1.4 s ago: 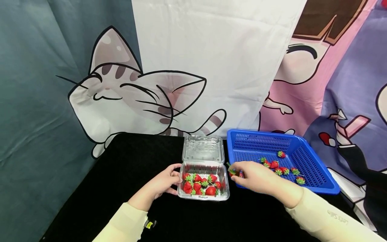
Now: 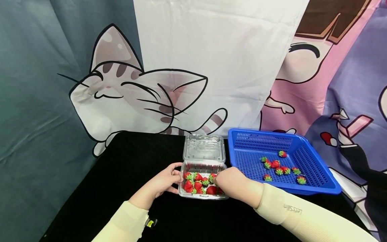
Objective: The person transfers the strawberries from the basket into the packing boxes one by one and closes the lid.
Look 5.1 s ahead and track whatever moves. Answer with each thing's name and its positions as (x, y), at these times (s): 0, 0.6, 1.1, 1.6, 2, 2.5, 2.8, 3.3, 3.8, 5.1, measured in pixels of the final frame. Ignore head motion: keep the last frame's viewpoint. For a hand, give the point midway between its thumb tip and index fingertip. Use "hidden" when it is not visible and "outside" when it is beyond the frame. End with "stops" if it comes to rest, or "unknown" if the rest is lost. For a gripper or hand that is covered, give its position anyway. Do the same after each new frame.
red strawberry: (241, 174) (241, 174) (241, 174) (241, 174) (241, 174) (241, 173) (241, 173) (243, 171) (248, 165) hidden
right hand: (222, 186) (218, 181) (236, 161) unknown

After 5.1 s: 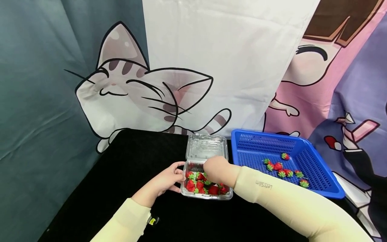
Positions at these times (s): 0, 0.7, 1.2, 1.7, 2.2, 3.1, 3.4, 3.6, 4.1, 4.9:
clear clamshell box with strawberries: (207, 179) (207, 179) (207, 179) (207, 179) (202, 182) (201, 181) stops
left hand: (184, 172) (184, 172) (184, 172) (185, 172) (181, 175) (180, 165) (180, 165) (180, 166) (178, 169) (176, 169)
right hand: (211, 176) (205, 172) (204, 164) (215, 174) (223, 182) (224, 183) (223, 183) (223, 183) (223, 183) (223, 179)

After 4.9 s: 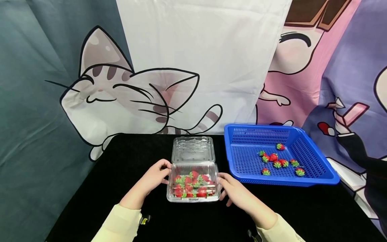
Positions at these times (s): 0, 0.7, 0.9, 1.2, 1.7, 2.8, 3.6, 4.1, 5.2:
left hand: (170, 170) (170, 168) (170, 169) (170, 174) (171, 176) (172, 177) (171, 178) (175, 161) (183, 159)
right hand: (217, 176) (217, 176) (217, 176) (218, 178) (217, 179) (217, 181) (217, 180) (216, 187) (216, 186)

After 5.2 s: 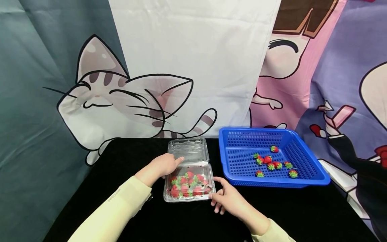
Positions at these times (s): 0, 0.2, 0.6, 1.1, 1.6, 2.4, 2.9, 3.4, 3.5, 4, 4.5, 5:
left hand: (178, 162) (178, 163) (178, 165) (179, 169) (181, 167) (177, 163) (173, 168) (168, 169) (168, 169) (164, 174) (163, 177) (165, 178)

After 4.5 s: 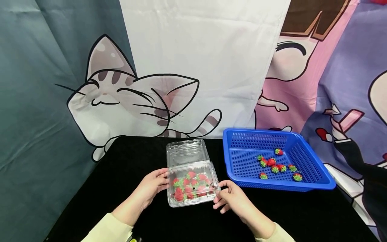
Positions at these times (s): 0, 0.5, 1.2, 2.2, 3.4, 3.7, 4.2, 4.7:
clear clamshell box with strawberries: (193, 184) (193, 183) (194, 180) (190, 173) (145, 162) (140, 163) stops
left hand: (167, 175) (169, 177) (170, 175) (163, 173) (120, 159) (116, 161) stops
right hand: (217, 191) (217, 193) (217, 190) (213, 186) (166, 173) (159, 174) (157, 176) (153, 178)

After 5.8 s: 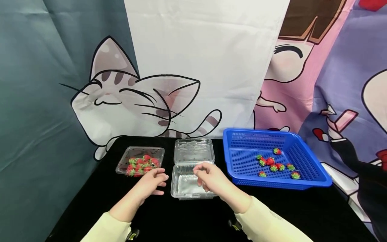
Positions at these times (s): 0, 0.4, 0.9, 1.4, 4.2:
red strawberry: (277, 151) (277, 151) (277, 151) hidden (266, 136)
left hand: (164, 174) (174, 177) stops
right hand: (192, 174) (215, 178) (230, 173) (257, 149) (267, 142)

